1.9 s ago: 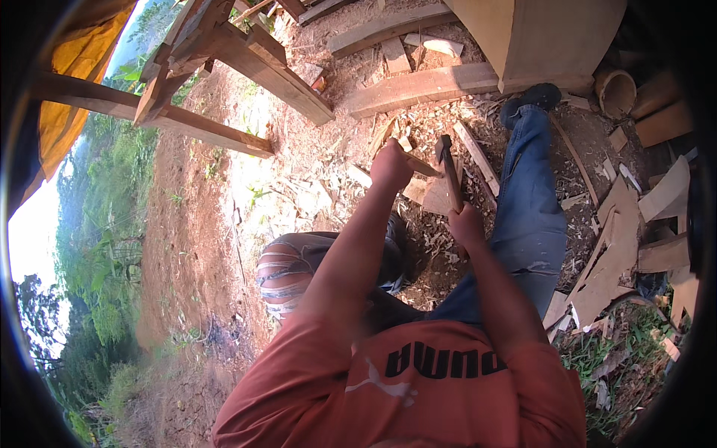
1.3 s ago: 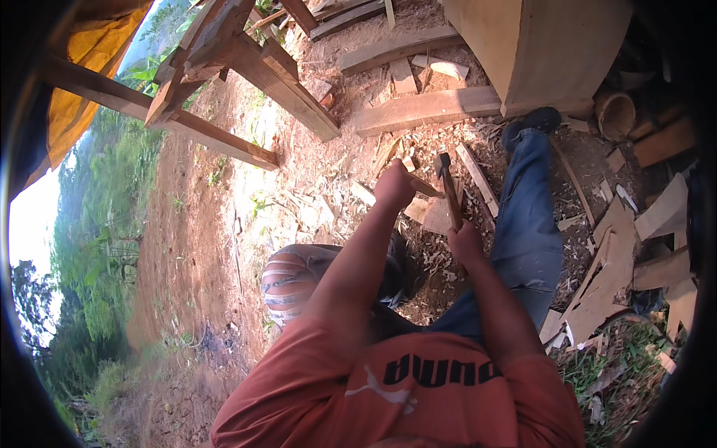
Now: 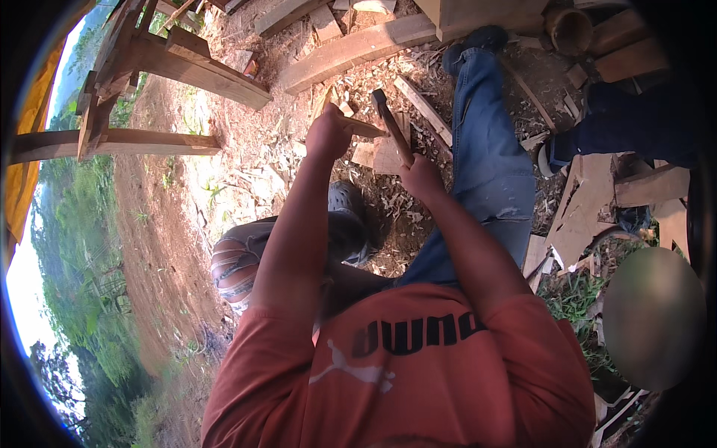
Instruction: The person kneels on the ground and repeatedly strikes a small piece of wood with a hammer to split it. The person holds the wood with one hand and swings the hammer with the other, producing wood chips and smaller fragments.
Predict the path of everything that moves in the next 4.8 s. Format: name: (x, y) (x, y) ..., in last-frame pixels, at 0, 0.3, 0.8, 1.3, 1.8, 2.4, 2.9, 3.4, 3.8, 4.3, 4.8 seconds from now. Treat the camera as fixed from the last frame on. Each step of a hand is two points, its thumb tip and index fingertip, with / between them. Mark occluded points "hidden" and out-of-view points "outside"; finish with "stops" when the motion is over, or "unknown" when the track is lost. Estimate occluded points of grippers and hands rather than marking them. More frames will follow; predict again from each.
small hatchet with wooden handle: (395, 132) (401, 130) (398, 140) (410, 143) (413, 142) (410, 139) (419, 147) (422, 128) (415, 143) (410, 132) (401, 136)
left hand: (351, 126)/(334, 116) (354, 126)/(338, 116) (337, 120)/(328, 114) (334, 121)/(323, 116) (335, 123)/(323, 114) (341, 123)/(329, 114) (357, 117)/(346, 107) (345, 123)/(327, 114) (345, 126)/(338, 115) (344, 125)/(337, 116) (355, 126)/(350, 119)
right hand: (403, 165)/(409, 163) (405, 165)/(411, 162) (395, 179)/(407, 168) (396, 176)/(412, 158) (396, 167)/(415, 142) (395, 166)/(417, 136) (405, 157)/(407, 162) (415, 154)/(430, 145) (420, 173)/(427, 162) (412, 163)/(422, 156) (410, 163)/(419, 159)

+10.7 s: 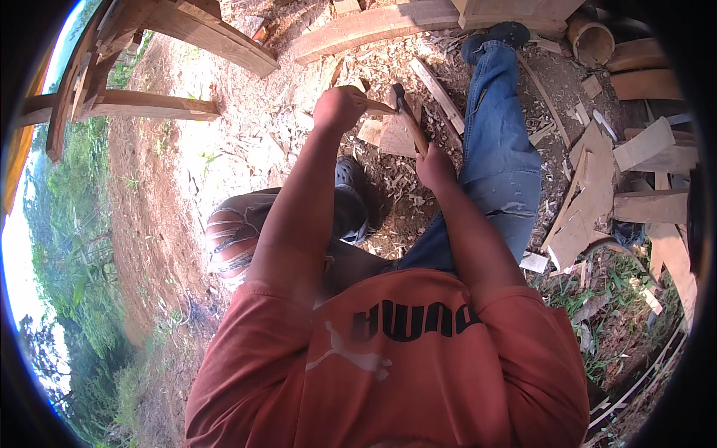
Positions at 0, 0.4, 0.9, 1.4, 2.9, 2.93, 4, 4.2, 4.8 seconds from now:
small hatchet with wooden handle: (411, 123) (413, 125) (419, 125) (430, 130) (421, 148) (420, 148) (445, 198) stops
tapered wooden stake: (372, 104) (375, 104) (373, 101) (295, 54) (232, 94) (230, 95) (386, 82) (401, 84) (407, 82)
left hand: (358, 103)/(361, 100) (352, 105)/(361, 100) (350, 103)/(358, 98) (286, 57)/(284, 47) (191, 64)/(211, 62) (190, 66)/(210, 64) (284, 96)/(271, 42) (296, 105)/(284, 46) (330, 95)/(330, 70)
right hand: (419, 154)/(428, 150) (421, 156)/(431, 150) (422, 153)/(432, 148) (424, 144)/(429, 149) (419, 171)/(429, 150) (418, 173)/(427, 148) (526, 145)/(529, 120) (532, 147)/(552, 114) (500, 98)/(496, 92)

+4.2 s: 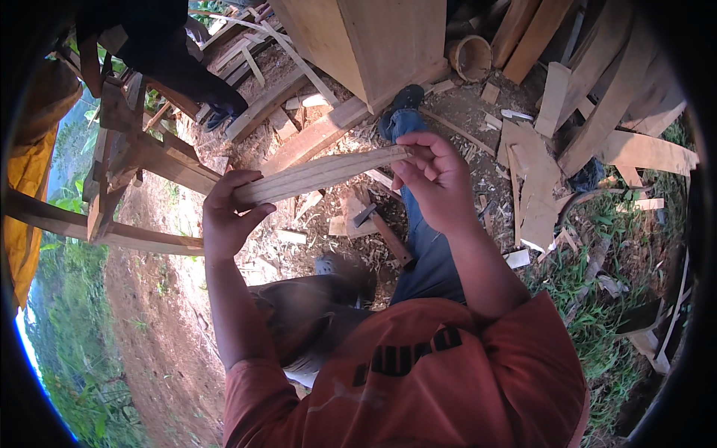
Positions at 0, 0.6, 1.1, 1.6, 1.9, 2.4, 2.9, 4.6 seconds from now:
small hatchet with wooden handle: (384, 231) (384, 231) (386, 230) (371, 202) (367, 208) (366, 209) (360, 203) (360, 204)
tapered wooden stake: (318, 174) (332, 174) (326, 204) stops
left hand: (272, 209)/(255, 175) (289, 197)/(284, 182) (320, 205)/(314, 206) (320, 201)/(312, 202) (330, 206)/(321, 205) (329, 211)/(326, 206) stops
right hand: (396, 166)/(396, 142) (399, 153)/(397, 151) (378, 235)/(387, 236) (377, 224)/(382, 212) (376, 228)/(383, 224) stops

